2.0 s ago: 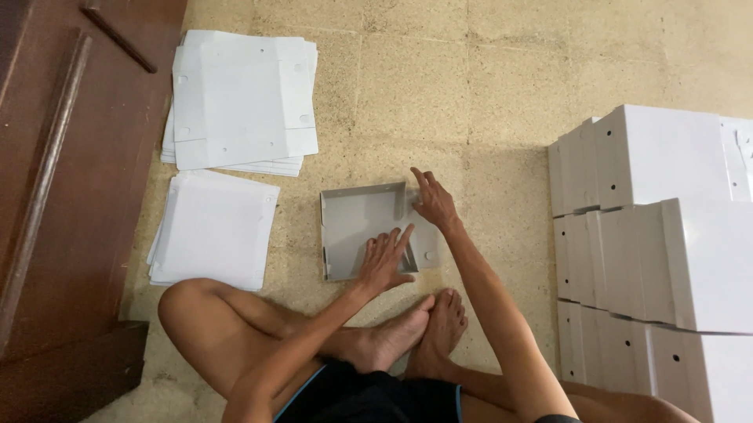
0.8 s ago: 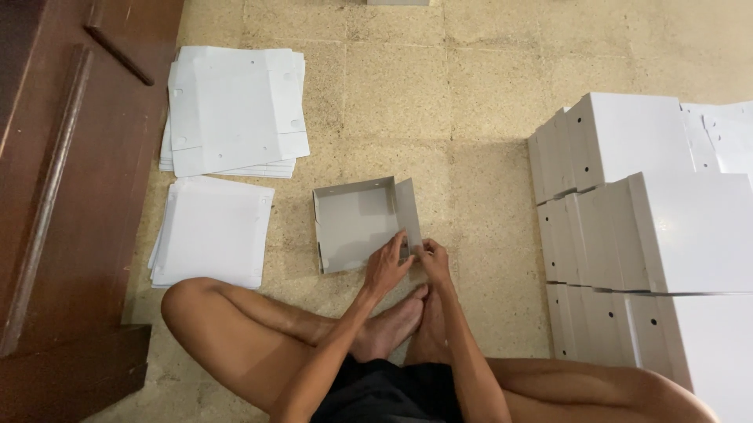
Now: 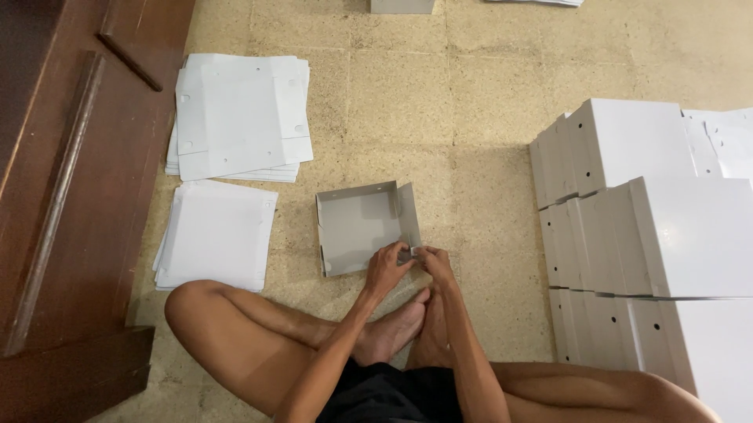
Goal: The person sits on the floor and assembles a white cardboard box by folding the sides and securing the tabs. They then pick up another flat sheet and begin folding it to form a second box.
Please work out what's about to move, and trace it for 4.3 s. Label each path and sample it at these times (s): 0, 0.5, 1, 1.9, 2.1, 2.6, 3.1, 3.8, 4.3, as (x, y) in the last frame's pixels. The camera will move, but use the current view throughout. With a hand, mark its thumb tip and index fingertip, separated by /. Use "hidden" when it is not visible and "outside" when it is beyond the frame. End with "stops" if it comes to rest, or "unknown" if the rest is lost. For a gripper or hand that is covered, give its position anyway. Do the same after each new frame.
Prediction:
left hand: (413, 260)/(407, 249) (413, 262)/(410, 253) (412, 262)/(410, 254) (410, 261)/(410, 255) (412, 263)/(412, 257) (409, 256)/(408, 251) (408, 257)/(407, 251) (401, 269)/(393, 264) (364, 265)/(365, 268)
right hand: (412, 250)/(412, 251) (412, 248)/(414, 253) (412, 249)/(412, 253) (405, 252)/(406, 256) (407, 251)/(406, 256) (407, 250)/(407, 255) (407, 250)/(409, 252) (396, 261)/(394, 263) (384, 257)/(386, 249)

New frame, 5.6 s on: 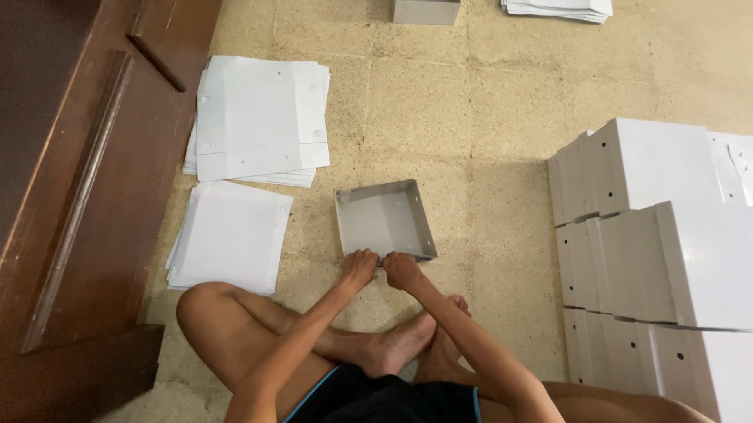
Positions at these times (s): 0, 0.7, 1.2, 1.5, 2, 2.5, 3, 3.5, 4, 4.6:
open cardboard box with grey interior: (385, 222) (403, 209) (407, 228) (410, 234) (409, 232) (408, 232) (407, 231) (409, 227) stops
left hand: (370, 267)/(369, 270) (355, 235)/(369, 219) (378, 258)/(368, 251) (369, 261)/(373, 264) (365, 264)/(363, 264) (364, 265)/(364, 269) (363, 264)/(365, 274) (364, 266)/(358, 264) (368, 262)/(363, 264) (371, 260)/(368, 263)
right hand: (393, 272)/(393, 271) (406, 270)/(407, 261) (379, 289)/(377, 273) (371, 291)/(368, 268) (374, 288)/(377, 276) (378, 284)/(380, 278) (378, 280)/(378, 278) (378, 274)/(377, 268) (375, 271)/(374, 264) (378, 267)/(376, 257)

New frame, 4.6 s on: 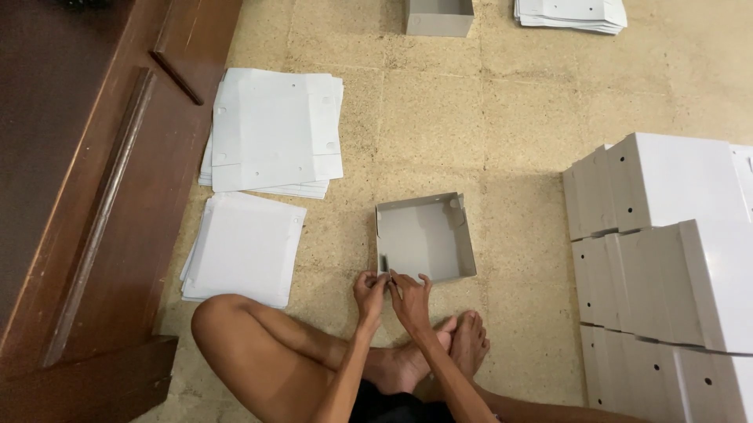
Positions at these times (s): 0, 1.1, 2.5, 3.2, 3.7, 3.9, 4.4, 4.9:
left hand: (385, 274)/(381, 277) (385, 278)/(381, 274) (389, 273)/(387, 275) (397, 289)/(397, 290) (396, 283)/(405, 270) (390, 264)/(398, 264) (395, 259)/(391, 268) (394, 259)/(395, 265)
right hand: (392, 282)/(390, 272) (392, 282)/(390, 273) (389, 283)/(386, 273) (411, 291)/(409, 284) (443, 289)/(437, 286) (432, 292)/(426, 283) (435, 287)/(422, 275) (434, 287)/(426, 280)

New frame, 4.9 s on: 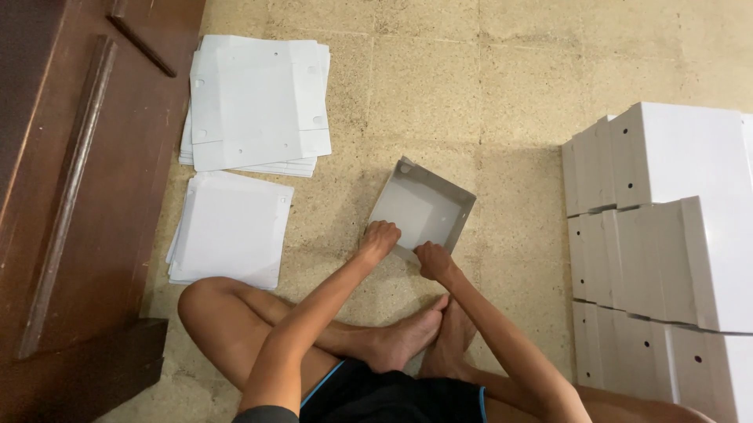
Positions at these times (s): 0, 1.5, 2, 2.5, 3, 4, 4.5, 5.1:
open cardboard box with grey interior: (419, 211) (405, 214) (404, 208) (394, 213) (403, 208) (399, 209) (403, 216) (420, 224)
left hand: (388, 236)/(389, 242) (399, 257)/(395, 265) (383, 235)/(388, 238) (380, 242)/(376, 251) (387, 274)/(381, 255) (396, 272)/(384, 249) (355, 196)/(348, 196) (388, 254)/(375, 255)
right hand: (429, 264)/(421, 257) (428, 255)/(425, 252) (419, 260)/(419, 260) (415, 291)/(411, 262) (396, 261)/(403, 259) (400, 264)/(397, 242) (461, 197)/(465, 188) (476, 235)/(494, 228)

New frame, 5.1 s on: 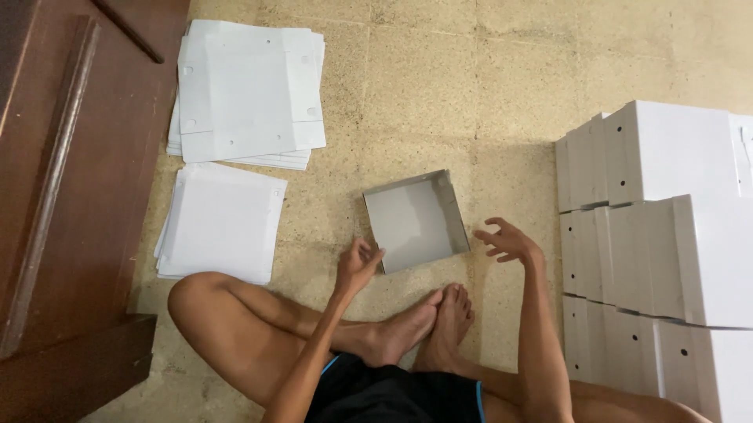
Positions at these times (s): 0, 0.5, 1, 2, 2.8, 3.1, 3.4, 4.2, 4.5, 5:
open cardboard box with grey interior: (415, 221) (415, 217) (427, 180) (668, 132) (716, 130) (714, 141) (709, 144) (721, 152) stops
left hand: (383, 251)/(370, 251) (380, 213)/(363, 203) (380, 172)/(365, 168) (645, 104)/(601, 105) (703, 106)/(652, 89) (702, 114)/(653, 96) (697, 116)/(654, 98) (555, 144)/(547, 145) (426, 161)/(425, 164) (290, 186)/(288, 184)
right hand: (471, 232)/(488, 225) (458, 228)/(459, 215) (481, 192)/(482, 181) (734, 165)/(729, 153) outside outside outside outside (706, 93)/(693, 83) (487, 155)/(480, 147)

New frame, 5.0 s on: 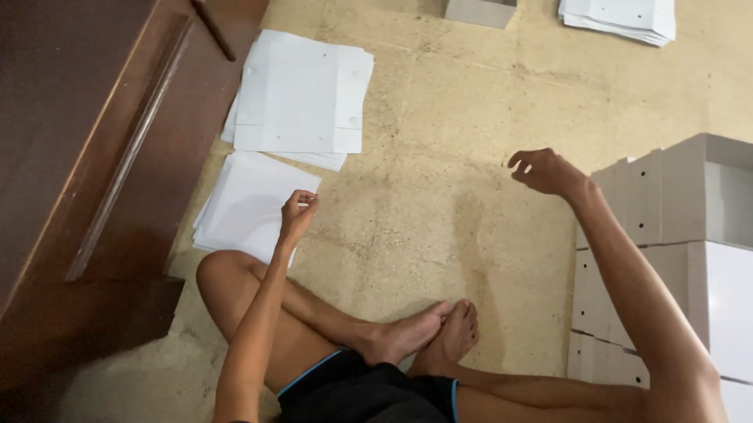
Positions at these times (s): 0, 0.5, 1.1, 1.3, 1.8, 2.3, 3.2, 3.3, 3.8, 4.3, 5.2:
flat white cardboard sheet: (259, 209) (259, 209) (259, 209) (259, 209) (259, 209) (253, 202) (250, 192) (250, 189) (278, 177) (333, 171) (487, 184)
left hand: (315, 200)/(313, 197) (276, 228)/(251, 223) (299, 227)/(260, 241) (305, 226)/(265, 240) (313, 226)/(272, 245) (318, 226)/(279, 236) (302, 227)/(274, 234) (293, 228)/(269, 234) (284, 233)/(276, 233) (317, 218)/(314, 221) (431, 192)/(425, 197)
right hand: (514, 177)/(507, 169) (384, 180)/(379, 175) (326, 177)/(323, 169) (319, 184)/(314, 168) (320, 191)/(311, 168) (318, 182)/(307, 161) (300, 163)/(295, 156) (308, 155)/(300, 151) (339, 142)/(336, 138) (391, 158)/(387, 153) (515, 210)/(513, 206)

